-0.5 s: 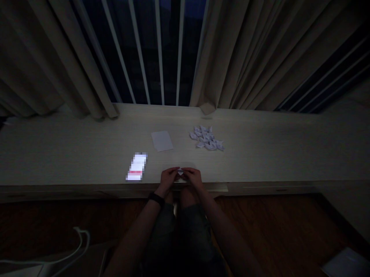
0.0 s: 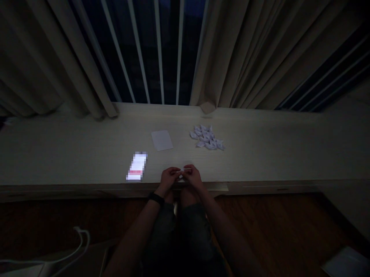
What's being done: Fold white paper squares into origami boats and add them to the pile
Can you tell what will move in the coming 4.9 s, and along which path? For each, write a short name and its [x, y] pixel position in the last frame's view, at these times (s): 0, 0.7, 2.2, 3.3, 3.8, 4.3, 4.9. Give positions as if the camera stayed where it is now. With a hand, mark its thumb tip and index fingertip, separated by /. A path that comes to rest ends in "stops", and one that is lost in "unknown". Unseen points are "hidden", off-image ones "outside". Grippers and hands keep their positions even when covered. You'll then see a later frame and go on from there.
left hand: [182, 173]/[180, 171] [184, 178]/[180, 174] [182, 176]/[181, 179] [181, 173]/[179, 177] [180, 172]/[179, 175] stops
right hand: [182, 172]/[184, 168] [184, 171]/[183, 172] [183, 172]/[182, 173] [183, 174]/[184, 172] [182, 173]/[183, 174] [182, 175]/[182, 176] [184, 172]/[184, 173]

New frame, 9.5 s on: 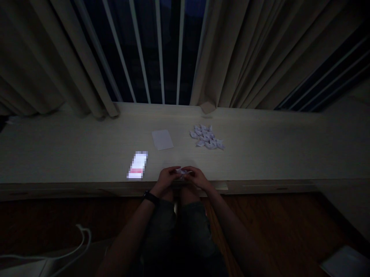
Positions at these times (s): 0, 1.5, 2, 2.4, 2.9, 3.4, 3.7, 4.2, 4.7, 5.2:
white paper being folded into an origami boat: [182, 172] [184, 179] [183, 176] [182, 173] [181, 169] [178, 167] [179, 168] [178, 169] [178, 171] [181, 172]
left hand: [181, 175]/[182, 168] [180, 180]/[182, 179] [183, 176]/[182, 175] [183, 174]/[182, 174] [182, 170]/[180, 170] [178, 172]/[177, 165] [177, 176]/[181, 170] [176, 173]/[178, 168] [177, 171]/[179, 171] [176, 172]/[179, 173]
right hand: [186, 176]/[182, 171] [186, 181]/[186, 179] [185, 176]/[186, 176] [184, 173]/[185, 173] [183, 170]/[184, 170] [182, 172]/[180, 168] [182, 176]/[178, 169] [180, 171]/[181, 166] [182, 172]/[179, 171] [186, 175]/[183, 175]

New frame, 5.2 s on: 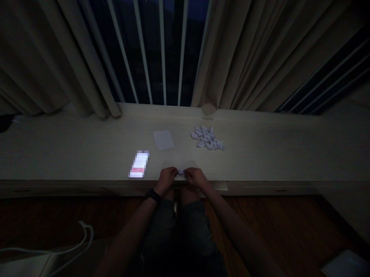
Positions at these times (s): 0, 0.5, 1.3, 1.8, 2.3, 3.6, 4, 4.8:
left hand: [177, 171]/[179, 172] [178, 171]/[179, 167] [177, 172]/[177, 173] [180, 173]/[176, 174] [182, 174]/[180, 166] [183, 177]/[182, 172] [183, 177]/[180, 170] [179, 174]/[179, 169]
right hand: [187, 175]/[184, 175] [188, 175]/[185, 175] [190, 171]/[191, 171] [189, 172]/[192, 173] [186, 175]/[188, 168] [186, 177]/[186, 173] [185, 177]/[185, 168] [186, 173]/[185, 169]

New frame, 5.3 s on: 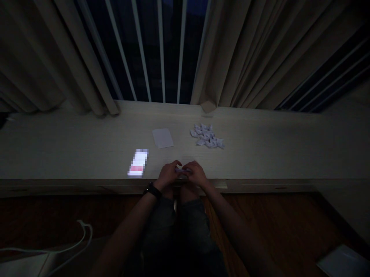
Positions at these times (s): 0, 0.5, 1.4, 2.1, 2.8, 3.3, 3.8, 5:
left hand: [182, 172]/[181, 166] [183, 171]/[182, 170] [184, 171]/[182, 170] [184, 174]/[183, 175] [181, 168]/[182, 171] stops
right hand: [183, 173]/[182, 171] [185, 172]/[187, 171] [185, 171]/[187, 171] [185, 166]/[187, 167] [187, 166]/[185, 167] [184, 170]/[182, 170] stops

